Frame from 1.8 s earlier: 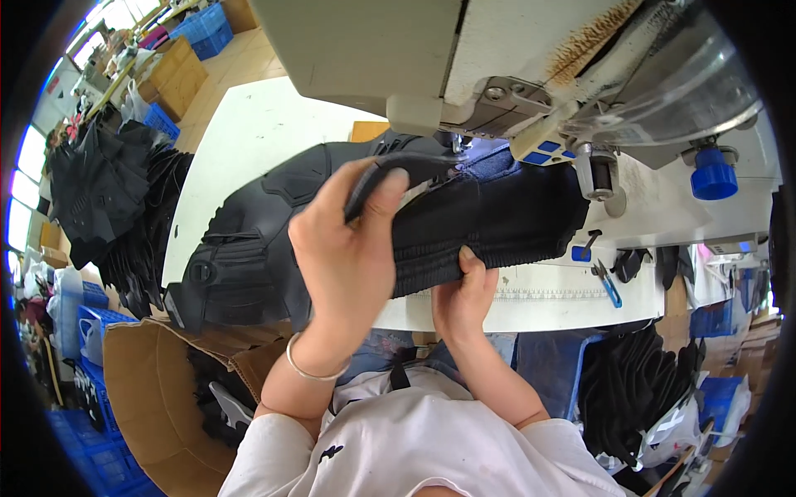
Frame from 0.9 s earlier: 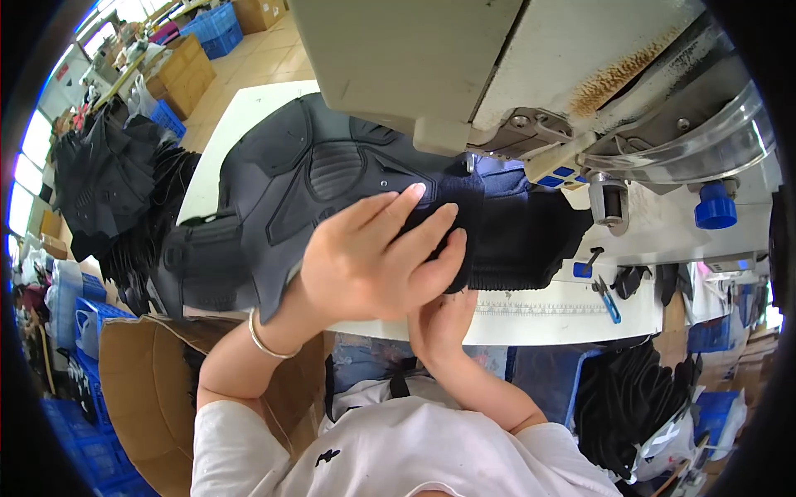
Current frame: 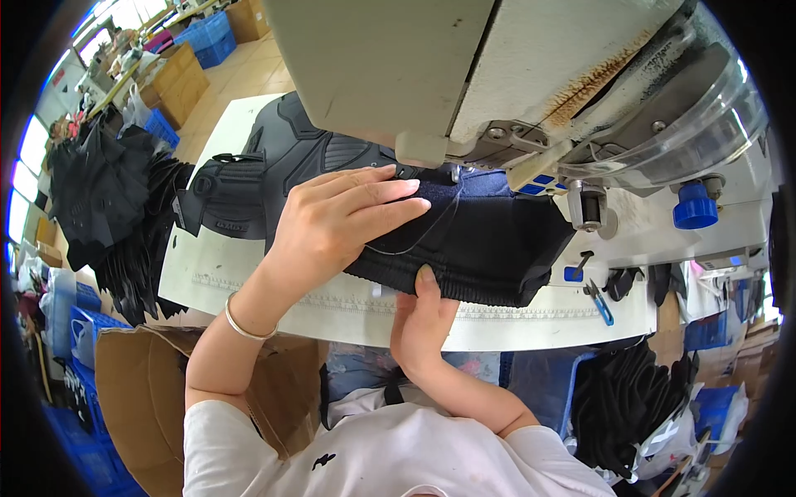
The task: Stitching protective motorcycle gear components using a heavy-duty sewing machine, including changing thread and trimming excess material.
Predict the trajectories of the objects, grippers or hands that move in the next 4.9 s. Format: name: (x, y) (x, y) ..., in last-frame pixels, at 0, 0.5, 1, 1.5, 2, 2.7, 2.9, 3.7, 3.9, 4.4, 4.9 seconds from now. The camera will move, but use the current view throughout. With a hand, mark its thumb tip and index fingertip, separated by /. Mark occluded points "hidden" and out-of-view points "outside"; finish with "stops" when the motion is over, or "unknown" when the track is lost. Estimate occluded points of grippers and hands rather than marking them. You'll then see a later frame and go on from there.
black armor panel with attached elastic fabric: (373, 205) (377, 210) (360, 198) (122, 357) (197, 380) stops
black molded armor panel: (97, 186) (97, 186) (97, 186) (97, 186) (97, 186) (93, 169) (92, 138) (226, 224) stops
black fabric piece with elastic cuff: hidden hidden hidden hidden hidden hidden hidden (661, 265) (675, 267) (655, 420) (552, 428)
left hand: (370, 217)/(412, 201) (371, 247)/(412, 212) (371, 220)/(378, 225) (77, 428)/(61, 396) (104, 346)/(98, 345) (58, 152)/(48, 170) (87, 168)/(94, 179) (271, 265)/(265, 296) (298, 307)/(292, 322) (612, 383)/(615, 367) (550, 380)/(552, 361)
right hand: (424, 265)/(412, 270) (434, 271)/(436, 259) (411, 292)/(419, 271) (344, 389)/(328, 352) (374, 382)/(361, 366) (411, 371)/(405, 357) (397, 369)/(389, 356) (650, 287)/(661, 278) (691, 286)/(690, 278) (675, 462)/(660, 461) (653, 417)/(652, 406)

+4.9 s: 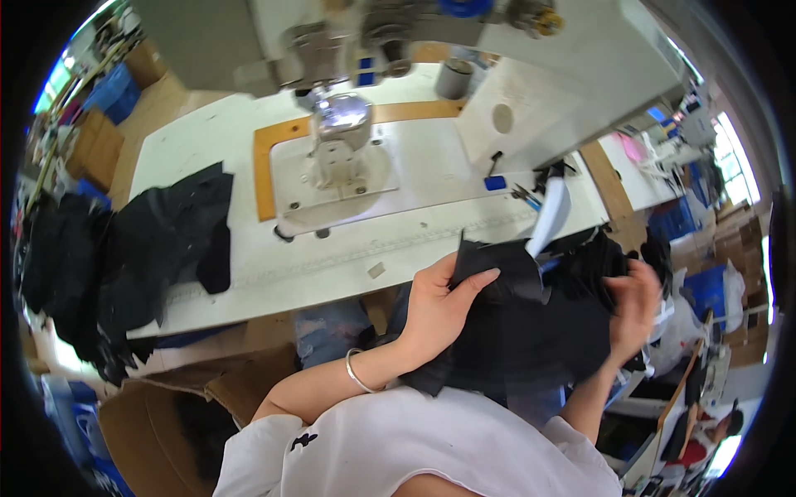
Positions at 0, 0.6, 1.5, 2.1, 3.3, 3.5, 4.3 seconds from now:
black molded armor panel: (164, 246) (164, 246) (164, 246) (176, 255) (244, 227) stops
black fabric piece with elastic cuff: (522, 326) (424, 279) (373, 232) (367, 225) (379, 214) (379, 211) (382, 205)
left hand: (492, 273)/(489, 256) (385, 215)/(371, 209) (353, 179)/(359, 222) (211, 206)/(193, 185) (300, 141)/(285, 104) stops
right hand: (630, 284)/(624, 274) (416, 363)/(390, 330) (381, 141)/(394, 104) (374, 131)/(365, 120) (376, 144)/(372, 125) (375, 138)/(371, 121) (377, 132)/(373, 118)

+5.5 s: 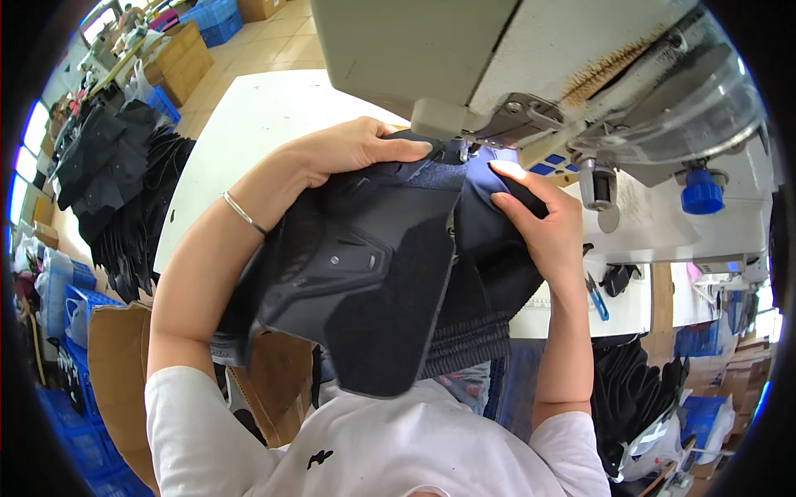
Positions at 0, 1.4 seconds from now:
black fabric piece with elastic cuff: (485, 271) (503, 258)
right hand: (499, 201)/(501, 171) (499, 190)/(529, 196)

